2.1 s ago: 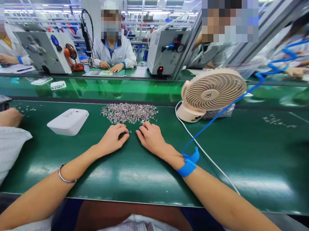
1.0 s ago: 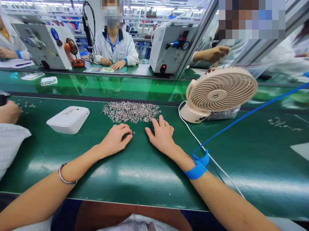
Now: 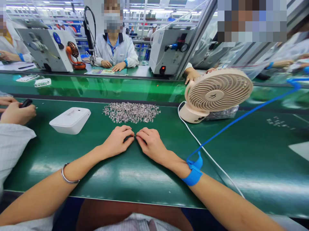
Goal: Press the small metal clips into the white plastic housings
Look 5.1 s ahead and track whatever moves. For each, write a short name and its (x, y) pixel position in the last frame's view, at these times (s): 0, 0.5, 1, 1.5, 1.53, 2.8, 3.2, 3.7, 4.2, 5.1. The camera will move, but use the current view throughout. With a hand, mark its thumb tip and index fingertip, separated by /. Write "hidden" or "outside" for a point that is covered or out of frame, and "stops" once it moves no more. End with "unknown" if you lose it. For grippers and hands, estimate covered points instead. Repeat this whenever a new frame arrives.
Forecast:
white plastic housing: (301, 151) (301, 151) (301, 151) (301, 151) (301, 151) (301, 151) (301, 151) (301, 151) (301, 151) (222, 146)
small metal clip: (135, 136) hidden hidden hidden hidden hidden hidden hidden hidden (182, 132)
right hand: (137, 136)/(135, 138) (137, 137)/(135, 139) (137, 137)/(135, 139) (137, 137)/(135, 139) (137, 137)/(135, 139) (137, 138)/(135, 140) (137, 137)/(136, 141) (138, 136)/(135, 141) (138, 136)/(133, 141) (186, 132)/(184, 133)

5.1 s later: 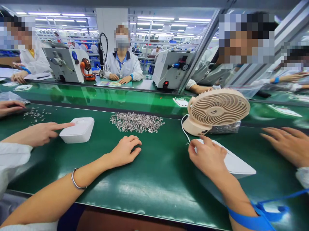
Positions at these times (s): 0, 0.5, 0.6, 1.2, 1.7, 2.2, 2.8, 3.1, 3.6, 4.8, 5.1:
white plastic housing: (227, 160) (228, 159) (229, 160) (228, 153) (216, 141) (150, 159) (146, 158) (148, 156) (158, 166) (133, 146) (135, 147)
small metal clip: (187, 144) hidden hidden hidden hidden hidden hidden hidden (161, 137) hidden hidden
left hand: (139, 148)/(142, 147) (140, 150)/(143, 149) (141, 151)/(143, 149) (141, 151)/(143, 149) (142, 152)/(144, 149) (140, 142)/(140, 134) (145, 154)/(145, 141) (149, 163)/(148, 147) (160, 196)/(156, 180) (152, 166)/(148, 157) (151, 167)/(149, 155)
right hand: (191, 144)/(189, 146) (200, 151)/(199, 153) (202, 152)/(200, 155) (224, 150)/(223, 152) (221, 143)/(223, 142) (152, 165)/(148, 170) (154, 144)/(153, 148) (168, 145)/(166, 147) (164, 140)/(161, 141) (149, 143)/(148, 147) (150, 143)/(148, 148)

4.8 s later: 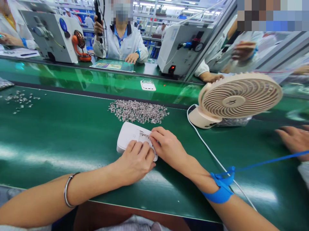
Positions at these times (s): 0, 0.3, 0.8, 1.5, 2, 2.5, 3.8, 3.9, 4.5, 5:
white plastic housing: (137, 141) (138, 142) (138, 142) (138, 141) (137, 141) (102, 135) (39, 129) (39, 129) hidden hidden
left hand: (154, 160)/(150, 150) (154, 161)/(152, 148) (154, 161)/(151, 148) (155, 161)/(152, 147) (154, 161)/(152, 145) (125, 133)/(119, 133) (137, 139)/(139, 130) (139, 140)/(140, 133) (138, 139)/(137, 139) (138, 139)/(136, 138)
right hand: (152, 136)/(150, 140) (153, 135)/(151, 140) (157, 139)/(150, 139) (156, 143)/(148, 140) (151, 137)/(149, 133) (150, 136)/(148, 134) (150, 131)/(147, 133) (146, 137)/(142, 139) (144, 138)/(142, 141) (143, 138)/(141, 141)

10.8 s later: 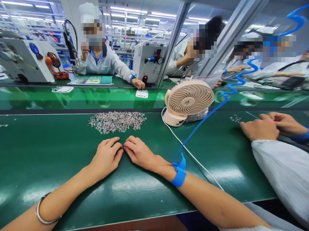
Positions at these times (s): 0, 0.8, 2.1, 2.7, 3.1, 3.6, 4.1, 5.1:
right hand: (125, 146)/(124, 150) (125, 147)/(125, 151) (125, 149)/(124, 152) (125, 150)/(125, 152) (124, 150)/(126, 153) (125, 152)/(129, 155) (128, 150)/(132, 152) (126, 152)/(131, 155)

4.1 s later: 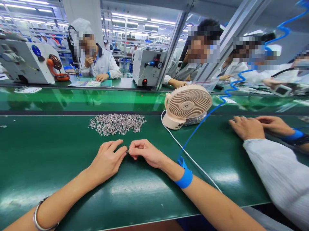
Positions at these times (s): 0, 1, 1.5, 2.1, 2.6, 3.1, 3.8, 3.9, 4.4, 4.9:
left hand: (123, 153)/(126, 149) (122, 154)/(124, 152) (122, 154)/(125, 152) (122, 154)/(123, 155) (123, 151)/(125, 156) (122, 149)/(124, 152) (122, 149)/(124, 151) (122, 150)/(124, 151) (122, 150)/(122, 152) (123, 151)/(122, 156)
right hand: (128, 153)/(133, 155) (127, 154)/(131, 158) (127, 153)/(130, 157) (123, 151)/(126, 155) (122, 150)/(123, 154) (122, 153)/(122, 157) (123, 153)/(125, 159) (123, 154)/(124, 159) (124, 153)/(125, 158) (126, 150)/(127, 155)

